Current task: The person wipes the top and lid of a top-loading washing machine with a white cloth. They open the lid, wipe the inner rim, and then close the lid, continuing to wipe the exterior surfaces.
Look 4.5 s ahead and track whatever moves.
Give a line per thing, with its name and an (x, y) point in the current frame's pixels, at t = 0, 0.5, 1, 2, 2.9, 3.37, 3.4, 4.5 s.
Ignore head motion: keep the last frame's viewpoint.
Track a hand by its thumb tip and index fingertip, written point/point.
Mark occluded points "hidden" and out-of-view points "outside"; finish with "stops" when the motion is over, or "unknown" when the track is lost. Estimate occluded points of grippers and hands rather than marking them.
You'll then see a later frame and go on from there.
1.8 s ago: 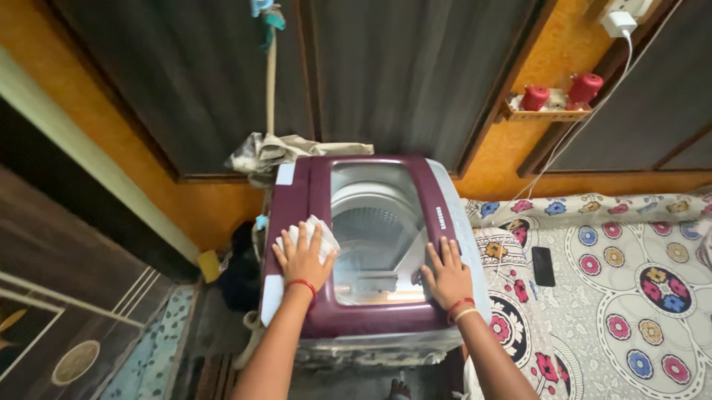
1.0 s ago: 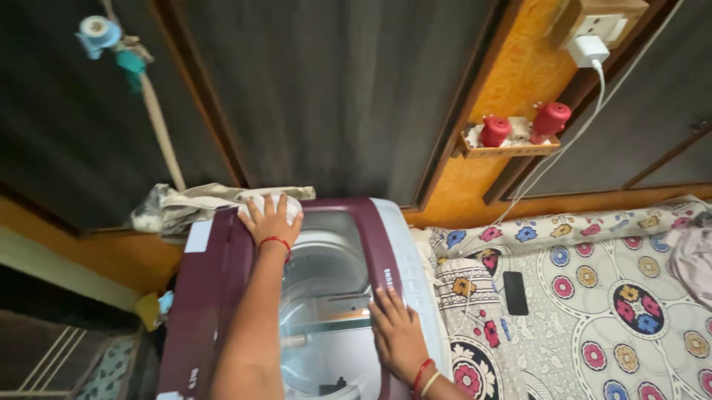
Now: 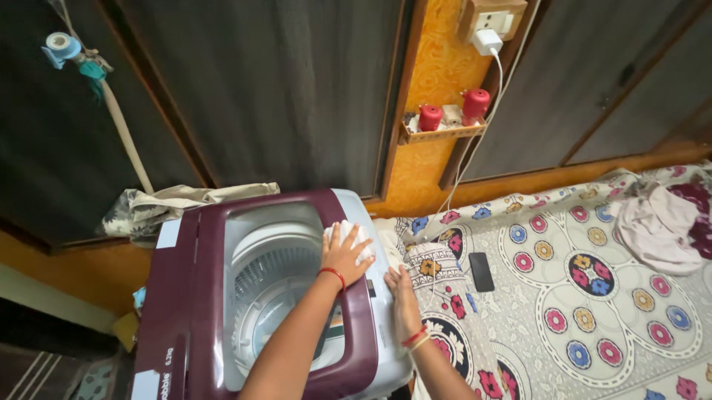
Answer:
white cloth: (349, 244) (374, 342) outside (310, 331) (319, 211) (263, 211) (257, 214) (264, 334)
left hand: (373, 260)/(372, 240) (387, 378)/(399, 349) outside (332, 356)/(333, 318) (345, 218)/(334, 195) (293, 216)/(275, 194) (288, 217)/(269, 195) (301, 356)/(280, 308)
right hand: (407, 277)/(401, 267) (415, 305)/(405, 299) (357, 333)/(363, 312) (357, 324)/(369, 297) (347, 295)/(350, 267) (346, 292)/(348, 264) (346, 292)/(348, 264) (360, 291)/(366, 267)

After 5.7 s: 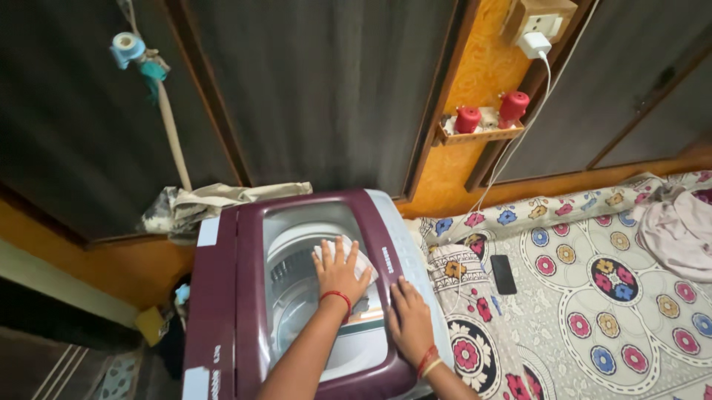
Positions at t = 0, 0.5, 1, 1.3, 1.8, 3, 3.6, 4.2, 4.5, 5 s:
white cloth: (345, 261) (338, 214) (358, 223) (376, 248) (394, 327) (297, 342) (291, 258) (312, 210) (345, 207) (367, 246)
left hand: (369, 270)/(354, 242) (359, 216)/(333, 194) (378, 229)/(368, 205) (393, 264)/(398, 241) (414, 350)/(414, 315) (325, 349)/(308, 312) (317, 256)/(296, 232) (333, 207)/(312, 187) (363, 207)/(346, 186) (388, 254)/(373, 226)
right hand: (390, 309)/(394, 286) (377, 297)/(386, 267) (374, 289)/(392, 255) (381, 287)/(401, 255) (418, 272)/(409, 264) (398, 316)/(407, 291) (381, 327)/(388, 294) (377, 284)/(384, 255) (382, 284)/(390, 255) (383, 293)/(398, 264)

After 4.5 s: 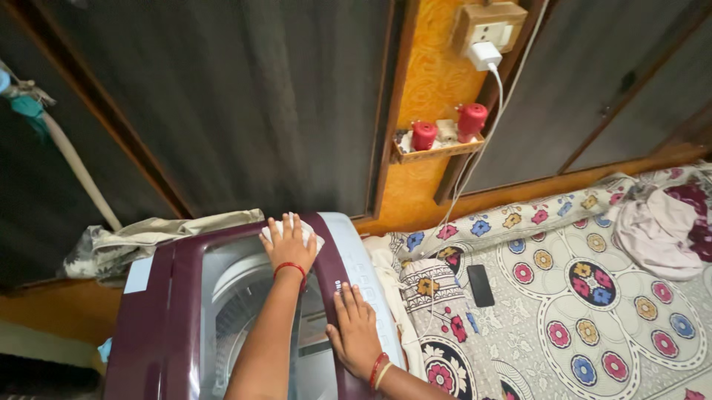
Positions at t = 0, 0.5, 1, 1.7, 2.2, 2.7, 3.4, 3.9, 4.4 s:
white cloth: (293, 237) (315, 282) (322, 349) outside (255, 387) (290, 330) (295, 238) (284, 245) (222, 293)
left hand: (313, 235)/(294, 213) (338, 290)/(321, 258) (346, 374)/(341, 325) outside/(277, 386) outside/(269, 364) (320, 346)/(303, 307) (319, 246)/(302, 223) (308, 252)/(291, 227) (248, 294)/(225, 269)
right hand: (329, 327)/(338, 293) (330, 337)/(347, 302) (358, 337)/(371, 312) (341, 358)/(344, 343) (337, 370)/(344, 344) (330, 352)/(332, 322) (323, 357)/(331, 320) (327, 350)/(330, 319) (328, 355)/(327, 324)

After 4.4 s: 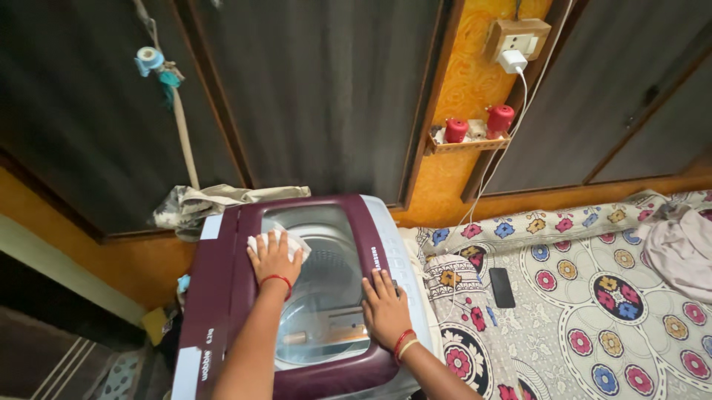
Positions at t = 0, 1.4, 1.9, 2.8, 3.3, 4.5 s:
white cloth: (279, 249) (305, 327) (298, 283) (337, 212) (368, 231) (291, 357)
left hand: (300, 252)/(283, 231) (283, 328)/(266, 305) (287, 323)/(272, 297) (311, 304)/(273, 283) (312, 302)/(273, 281) (259, 345)/(250, 319)
right hand: (365, 304)/(366, 279) (292, 353)/(291, 323) (292, 305)/(280, 276) (331, 224)/(326, 204) (364, 244)/(360, 223) (269, 389)/(264, 359)

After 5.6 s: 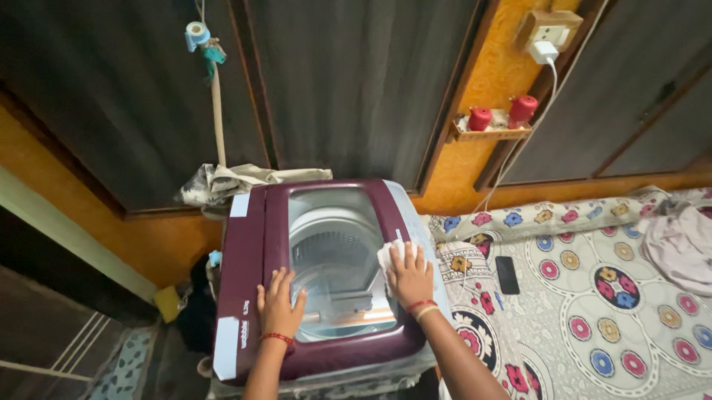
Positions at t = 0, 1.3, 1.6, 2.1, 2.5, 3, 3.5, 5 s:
white cloth: (399, 262) (264, 220) (283, 276) (345, 277) (296, 223) (360, 194) (383, 226) (341, 274)
left hand: (304, 291)/(292, 272) (308, 273)/(270, 249) (288, 279)/(249, 260) (310, 284)/(275, 264) (305, 277)/(272, 260) (306, 277)/(273, 260) (309, 279)/(274, 260) (309, 330)/(282, 298)
right hand: (389, 272)/(393, 247) (254, 235)/(244, 217) (276, 314)/(254, 286) (353, 299)/(330, 279) (287, 240)/(276, 219) (346, 202)/(346, 183) (368, 237)/(372, 216) (329, 288)/(330, 261)

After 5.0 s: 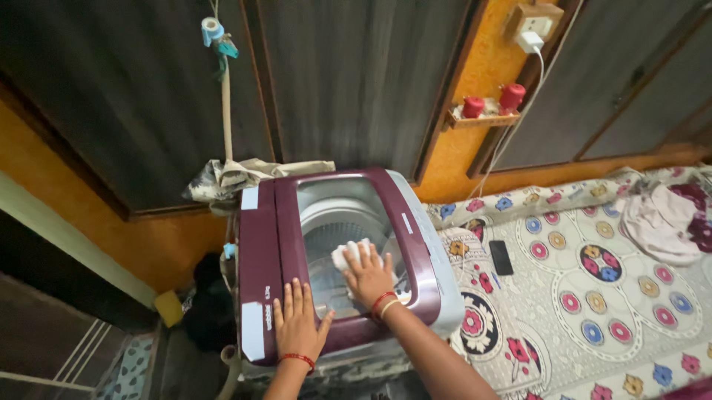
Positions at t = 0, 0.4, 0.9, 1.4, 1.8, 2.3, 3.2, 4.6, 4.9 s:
white cloth: (356, 259) (385, 217) (342, 186) (312, 221) (340, 256) (386, 283) (361, 290) (388, 206) (359, 188)
left hand: (331, 311)/(303, 284) (330, 292)/(299, 266) (330, 291)/(296, 267) (328, 282)/(295, 259) (328, 286)/(302, 265) (332, 291)/(304, 265) (322, 291)/(302, 268) (334, 302)/(318, 276) (334, 300)/(319, 279)
right hand: (345, 273)/(345, 248) (371, 224)/(375, 206) (326, 193)/(330, 177) (299, 236)/(293, 215) (329, 278)/(320, 253) (371, 300)/(372, 273) (341, 304)/(346, 276) (374, 212)/(380, 195) (342, 193)/(349, 177)

